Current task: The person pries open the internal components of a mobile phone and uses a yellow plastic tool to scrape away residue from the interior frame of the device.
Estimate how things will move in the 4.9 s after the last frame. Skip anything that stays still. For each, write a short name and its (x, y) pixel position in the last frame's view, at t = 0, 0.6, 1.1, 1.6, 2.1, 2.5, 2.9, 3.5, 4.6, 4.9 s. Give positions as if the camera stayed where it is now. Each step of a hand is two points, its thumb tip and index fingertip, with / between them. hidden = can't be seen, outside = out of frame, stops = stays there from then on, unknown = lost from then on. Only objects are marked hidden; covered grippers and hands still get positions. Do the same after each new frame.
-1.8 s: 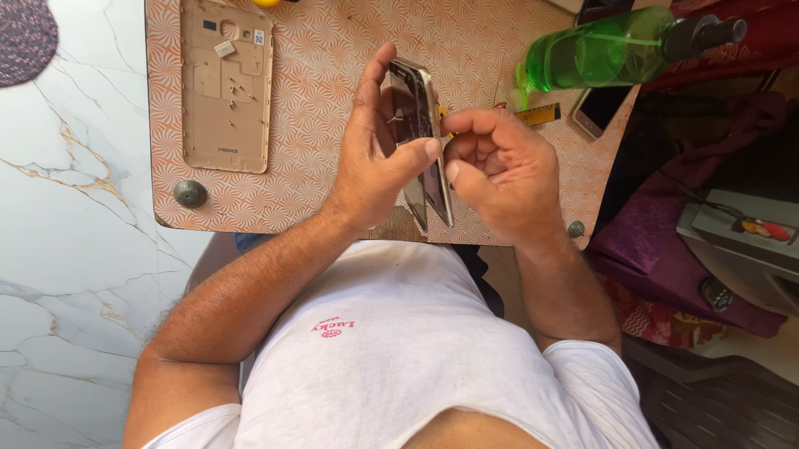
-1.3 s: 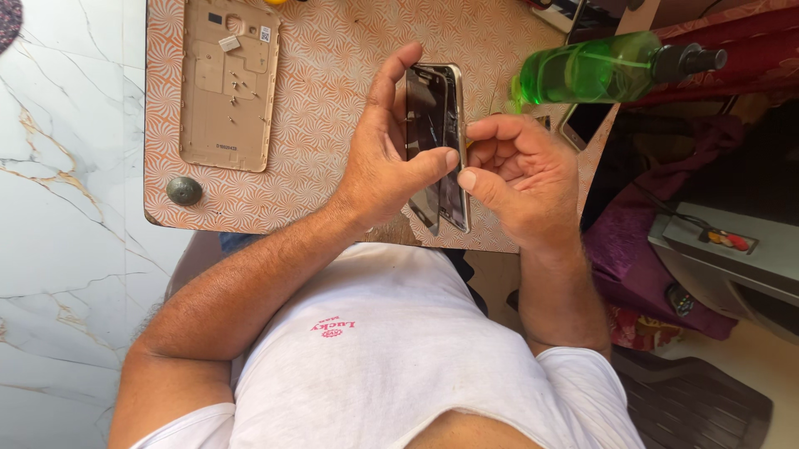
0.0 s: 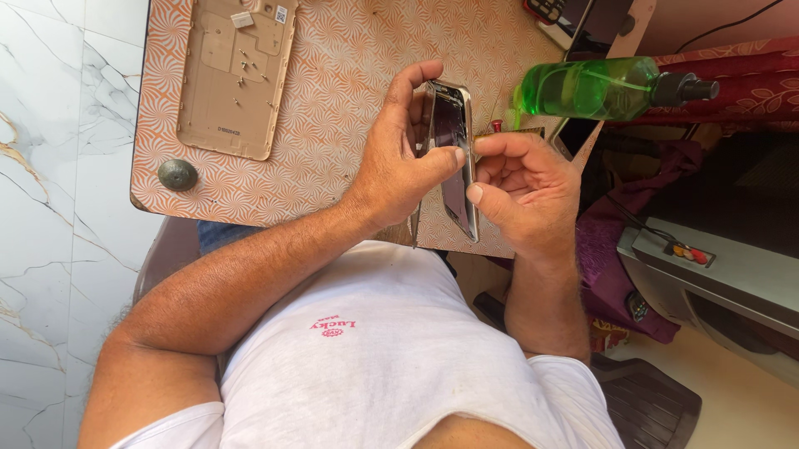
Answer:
partly disassembled smartphone: (449, 145) (451, 146) (454, 146) (456, 145) (453, 172) (452, 173) (451, 172) (435, 171) (441, 164) (442, 157)
left hand: (453, 155)/(438, 66) (449, 160)/(438, 66) (458, 158)/(455, 79) (458, 158)/(464, 106) (453, 135)/(443, 119) (441, 138)/(442, 108) (439, 142)/(438, 112) (431, 145)/(433, 116) (430, 143)/(429, 117) (434, 145)/(426, 118)
right hand: (472, 188)/(485, 145) (473, 189)/(490, 134) (476, 184)/(494, 141) (473, 183)/(489, 143) (469, 189)/(481, 147) (472, 190)/(487, 141) (460, 196)/(468, 148) (441, 209)/(454, 156) (459, 183)/(472, 148) (449, 183)/(458, 156)

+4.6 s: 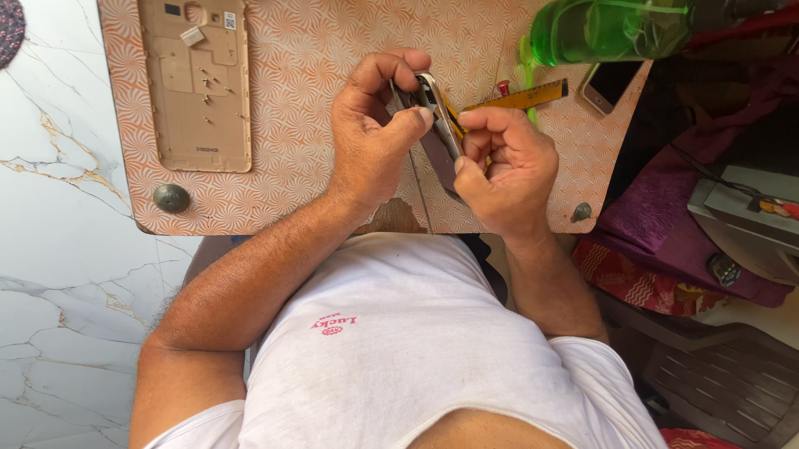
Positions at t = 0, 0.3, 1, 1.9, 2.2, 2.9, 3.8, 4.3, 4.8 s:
partly disassembled smartphone: (434, 140) (435, 132) (428, 128) (436, 137) (436, 142) (429, 122) (428, 116) (429, 115) (435, 118)
left hand: (419, 119)/(411, 91) (424, 121)/(407, 94) (419, 137)/(413, 93) (438, 121)/(405, 58) (447, 115)/(413, 62) (433, 138)/(419, 79) (408, 135)/(397, 37) (406, 133)/(397, 34) (422, 117)/(410, 44)
right hand: (459, 156)/(466, 116) (450, 157)/(453, 127) (450, 162)/(455, 135) (447, 156)/(465, 154) (438, 159)/(458, 155) (432, 149)/(457, 152) (432, 153)/(459, 155) (429, 156)/(456, 156) (438, 151)/(459, 155)

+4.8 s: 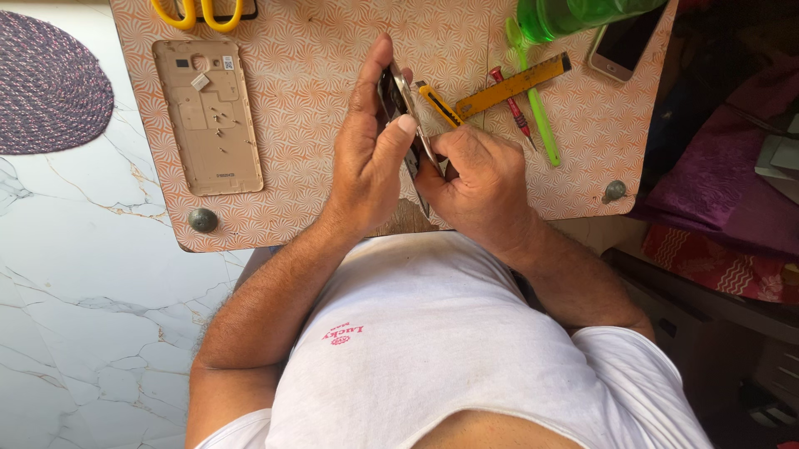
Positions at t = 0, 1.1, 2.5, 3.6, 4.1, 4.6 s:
partly disassembled smartphone: (411, 120) (415, 116) (410, 106) (415, 109) (406, 124) (392, 144)
left hand: (401, 121)/(377, 55) (424, 122)/(381, 46) (359, 80)/(345, 66) (372, 103)/(340, 63) (361, 140)/(346, 94) (371, 151)/(364, 130)
right hand: (420, 152)/(435, 152) (426, 141)/(444, 143) (474, 143)/(493, 127) (495, 139)/(477, 142) (464, 153)/(457, 154) (441, 178)/(431, 184)

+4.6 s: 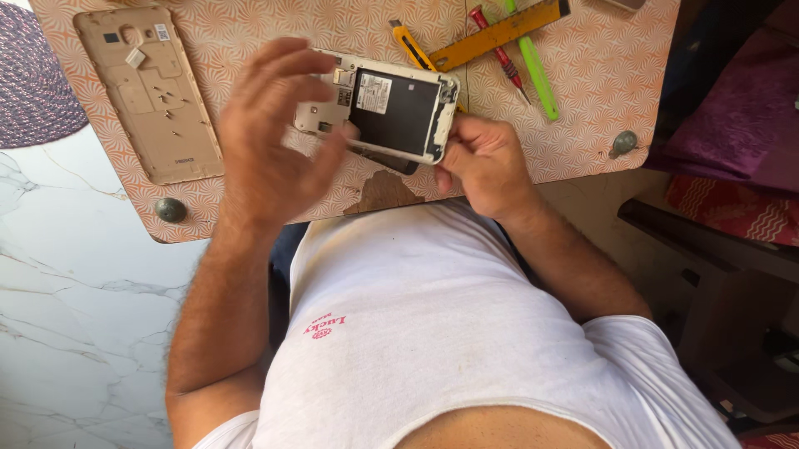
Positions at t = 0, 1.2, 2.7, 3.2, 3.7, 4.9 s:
partly disassembled smartphone: (377, 107) (376, 142) (371, 144) (370, 139) (368, 141) (367, 145)
left hand: (346, 119)/(334, 95) (404, 187)/(413, 88) (409, 209)/(403, 81) (412, 178)/(412, 79) (411, 187)/(401, 84) (405, 193)/(406, 82)
right hand: (435, 142)/(424, 149) (380, 157)/(388, 149) (382, 141)/(382, 146) (378, 130)/(379, 143) (382, 129)/(380, 153) (384, 131)/(381, 158)

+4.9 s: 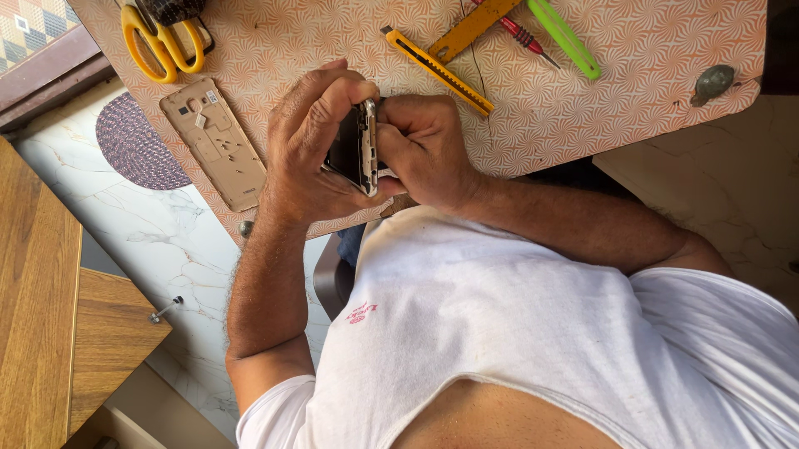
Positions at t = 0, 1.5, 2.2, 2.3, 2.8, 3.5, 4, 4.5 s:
partly disassembled smartphone: (360, 147) (350, 149) (280, 160) (283, 160) (258, 145) (291, 169) (303, 160) (325, 140)
left hand: (414, 186)/(366, 79) (417, 200)/(366, 83) (312, 208)/(282, 95) (318, 213)/(284, 93) (232, 197)/(210, 95) (304, 227)/(268, 126) (341, 290)/(280, 165) (327, 179)/(317, 118)
right hand: (381, 127)/(384, 155) (363, 147)/(368, 158) (351, 150)/(359, 134) (334, 155)/(338, 146) (353, 112)/(369, 91) (314, 194)/(331, 147) (328, 200)/(338, 184) (352, 208)/(354, 189)

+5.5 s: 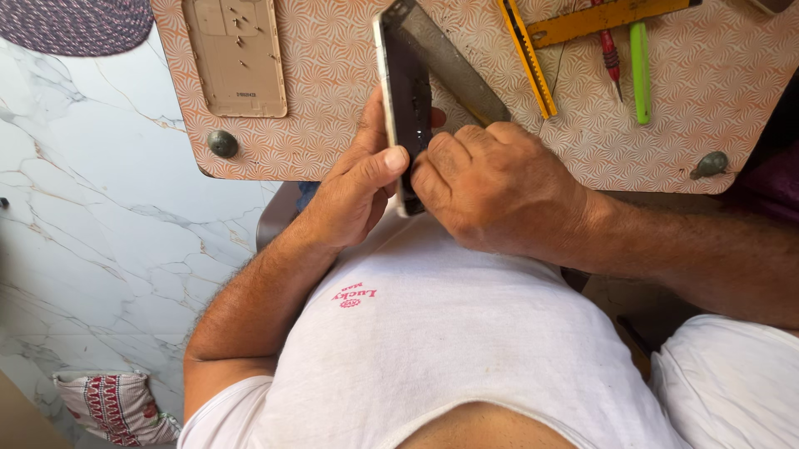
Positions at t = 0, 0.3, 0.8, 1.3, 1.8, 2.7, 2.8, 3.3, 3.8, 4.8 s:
partly disassembled smartphone: (407, 110) (401, 116) (415, 130) (421, 138) (417, 137) (410, 140) (410, 138) (410, 135) (415, 129) (405, 144)
left hand: (396, 151)/(399, 76) (403, 166)/(415, 87) (388, 193)/(416, 108) (381, 209)/(425, 123) (370, 184)/(426, 124) (373, 180)/(420, 116) (372, 180)/(419, 116) (383, 176)/(419, 119) (386, 172)/(404, 99) (389, 178)/(434, 126)
right hand: (426, 168)/(441, 167) (413, 178)/(432, 171) (413, 195)/(449, 203) (416, 203)/(442, 200) (425, 198)/(444, 194) (423, 190)/(435, 186) (422, 195)/(427, 183) (424, 188)/(442, 188) (430, 203)/(423, 172) (412, 192)/(433, 186)

